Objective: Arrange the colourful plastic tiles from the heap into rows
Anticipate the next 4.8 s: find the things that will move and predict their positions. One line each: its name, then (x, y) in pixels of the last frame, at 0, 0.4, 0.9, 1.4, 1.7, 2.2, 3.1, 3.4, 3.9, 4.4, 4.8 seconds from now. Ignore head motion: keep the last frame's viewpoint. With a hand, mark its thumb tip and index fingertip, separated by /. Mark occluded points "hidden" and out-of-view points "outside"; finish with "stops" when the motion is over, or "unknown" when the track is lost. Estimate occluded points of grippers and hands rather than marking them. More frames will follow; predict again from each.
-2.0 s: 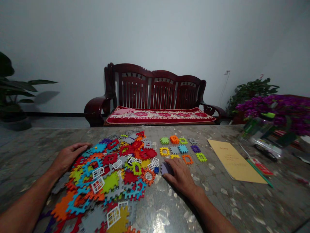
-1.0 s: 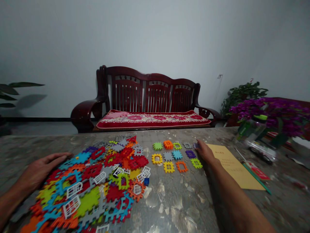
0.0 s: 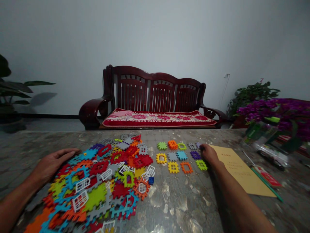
orange frame tile: (141, 188) (141, 188) (141, 188) (141, 188) (142, 190) (164, 171) (165, 181) (166, 182) (176, 173) (187, 164) (186, 165)
right hand: (203, 151)/(199, 147) (197, 151)/(193, 145) (155, 171)/(149, 165) (151, 189)/(141, 179) (142, 198)/(135, 182) (162, 168)/(160, 159) (166, 186)/(164, 180) (167, 188)/(168, 181) (176, 177)/(176, 165) (186, 166)/(188, 157) (185, 168)/(186, 158)

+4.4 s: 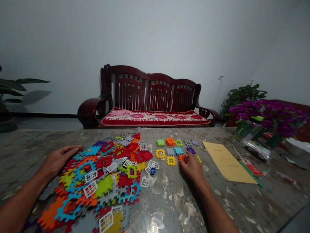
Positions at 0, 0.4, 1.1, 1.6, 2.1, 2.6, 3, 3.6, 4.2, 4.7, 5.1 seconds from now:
light blue frame tile: (134, 192) (134, 192) (134, 192) (134, 192) (135, 191) (129, 194) (134, 194) (135, 198) (133, 217) (137, 209) (155, 180)
right hand: (182, 160)/(184, 152) (181, 162)/(182, 153) (182, 162)/(183, 155) (173, 166)/(170, 161) (135, 199)/(133, 188) (133, 203)/(128, 201) (140, 194)/(136, 200) (133, 212)/(134, 183) (135, 213)/(137, 196) (140, 209)/(137, 203) (154, 174)/(152, 176)

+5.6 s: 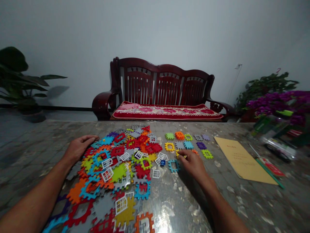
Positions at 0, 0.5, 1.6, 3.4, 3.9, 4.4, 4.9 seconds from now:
light blue frame tile: (174, 166) (174, 165) (173, 167) (209, 143) stops
left hand: (98, 138)/(98, 138) (98, 138)/(98, 138) (97, 138)/(98, 138) (97, 138)/(97, 139) (99, 138)/(98, 139) (99, 138)/(97, 138) (93, 143)/(99, 139)
right hand: (180, 155)/(176, 154) (173, 173)/(171, 163) (176, 172)/(174, 167) (209, 147)/(206, 141) (210, 146)/(210, 143) (164, 170)/(162, 154) outside/(133, 191)

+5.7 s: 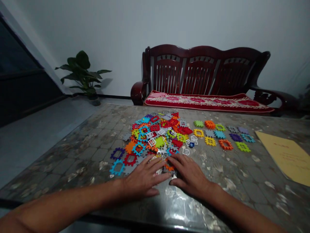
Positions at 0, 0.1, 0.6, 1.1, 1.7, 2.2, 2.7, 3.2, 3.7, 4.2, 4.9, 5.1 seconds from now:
orange frame tile: (169, 165) (168, 164) (164, 160) hidden hidden hidden hidden hidden hidden hidden hidden hidden
light blue frame tile: (176, 156) (176, 156) (176, 156) (176, 156) (173, 153) (175, 146) (177, 139) (179, 133) (179, 126) (189, 127) stops
yellow solid tile: (163, 162) (163, 162) (163, 162) (163, 162) (160, 158) (158, 155) (161, 149) (165, 130) (164, 121) (164, 118) stops
grey lattice tile: hidden hidden hidden hidden hidden hidden hidden (169, 159) (169, 159) (169, 158) (172, 147) (174, 141)
left hand: (157, 193)/(170, 175) (157, 185)/(169, 170) (158, 172)/(169, 164) (163, 131)/(171, 125) (161, 182)/(165, 165) (154, 164)/(163, 160) (157, 158)/(165, 157) (161, 128)/(167, 126) (162, 125)/(167, 121) (160, 152)/(166, 141) (161, 147)/(165, 146) (163, 140)/(166, 140)
right hand: (168, 183)/(167, 159) (170, 175)/(166, 160) (172, 166)/(168, 163) (167, 133)/(169, 132) (170, 166)/(170, 144) (173, 153)/(169, 147) (175, 151)/(169, 144) (184, 135)/(178, 129) (180, 125)/(176, 118) (167, 171)/(166, 143) (175, 149)/(174, 152) (180, 135)/(180, 144)

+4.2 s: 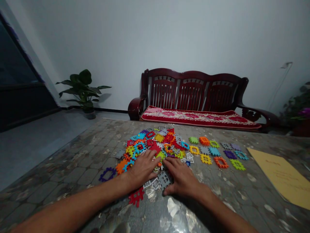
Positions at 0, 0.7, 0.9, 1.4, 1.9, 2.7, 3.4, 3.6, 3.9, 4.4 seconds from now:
grey lattice tile: (164, 180) (168, 166) (170, 160) (170, 142) hidden hidden hidden hidden hidden hidden
bunch of red, grey and blue tiles: hidden hidden hidden hidden (129, 187) (130, 172) (131, 169) (131, 168) (131, 167) (133, 156)
left hand: (154, 173)/(161, 159) (157, 166)/(161, 165) (158, 159)/(162, 158) (153, 139)/(155, 135) (121, 191)/(132, 154) (126, 183)/(131, 164) (126, 180)/(131, 164) (126, 180)/(132, 163) (127, 175)/(132, 164) (126, 162)/(128, 157)
right hand: (163, 196)/(162, 161) (170, 168)/(170, 172) (176, 153)/(176, 163) (171, 139)/(170, 138) (146, 197)/(146, 165) (138, 180)/(135, 169) (136, 174)/(136, 170) (134, 172)/(134, 168) (134, 170)/(132, 168) (154, 163)/(150, 155)

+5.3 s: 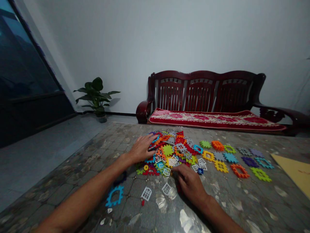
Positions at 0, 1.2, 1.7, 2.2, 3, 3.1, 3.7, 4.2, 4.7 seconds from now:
purple frame tile: (120, 177) (119, 175) (121, 181) (123, 186) (160, 137) (160, 138) (158, 140) (158, 140) hidden
light blue frame tile: (115, 196) (115, 196) (121, 192) (126, 188) (162, 140) (162, 141) (159, 142) (159, 142) hidden
red lattice tile: (185, 187) (185, 187) (185, 187) (182, 183) (184, 184) (185, 185) (185, 187) (186, 185) (180, 141)
white window insert: (146, 194) (144, 196) (155, 192) (166, 189) (166, 189) (166, 189) (165, 194) (166, 166) (167, 141)
white window insert: (196, 182) (196, 182) (196, 182) (192, 184) (185, 187) (186, 188) (186, 189) (187, 188) (175, 145)
left hand: (157, 147)/(157, 139) (122, 178)/(123, 170) unknown
right hand: (180, 175)/(172, 173) (144, 204)/(144, 189) (151, 202)/(147, 188) (186, 193)/(182, 182) (186, 196)/(183, 177) (186, 197)/(183, 177) (186, 198)/(183, 178) (188, 193)/(184, 177) (174, 144)/(176, 142)

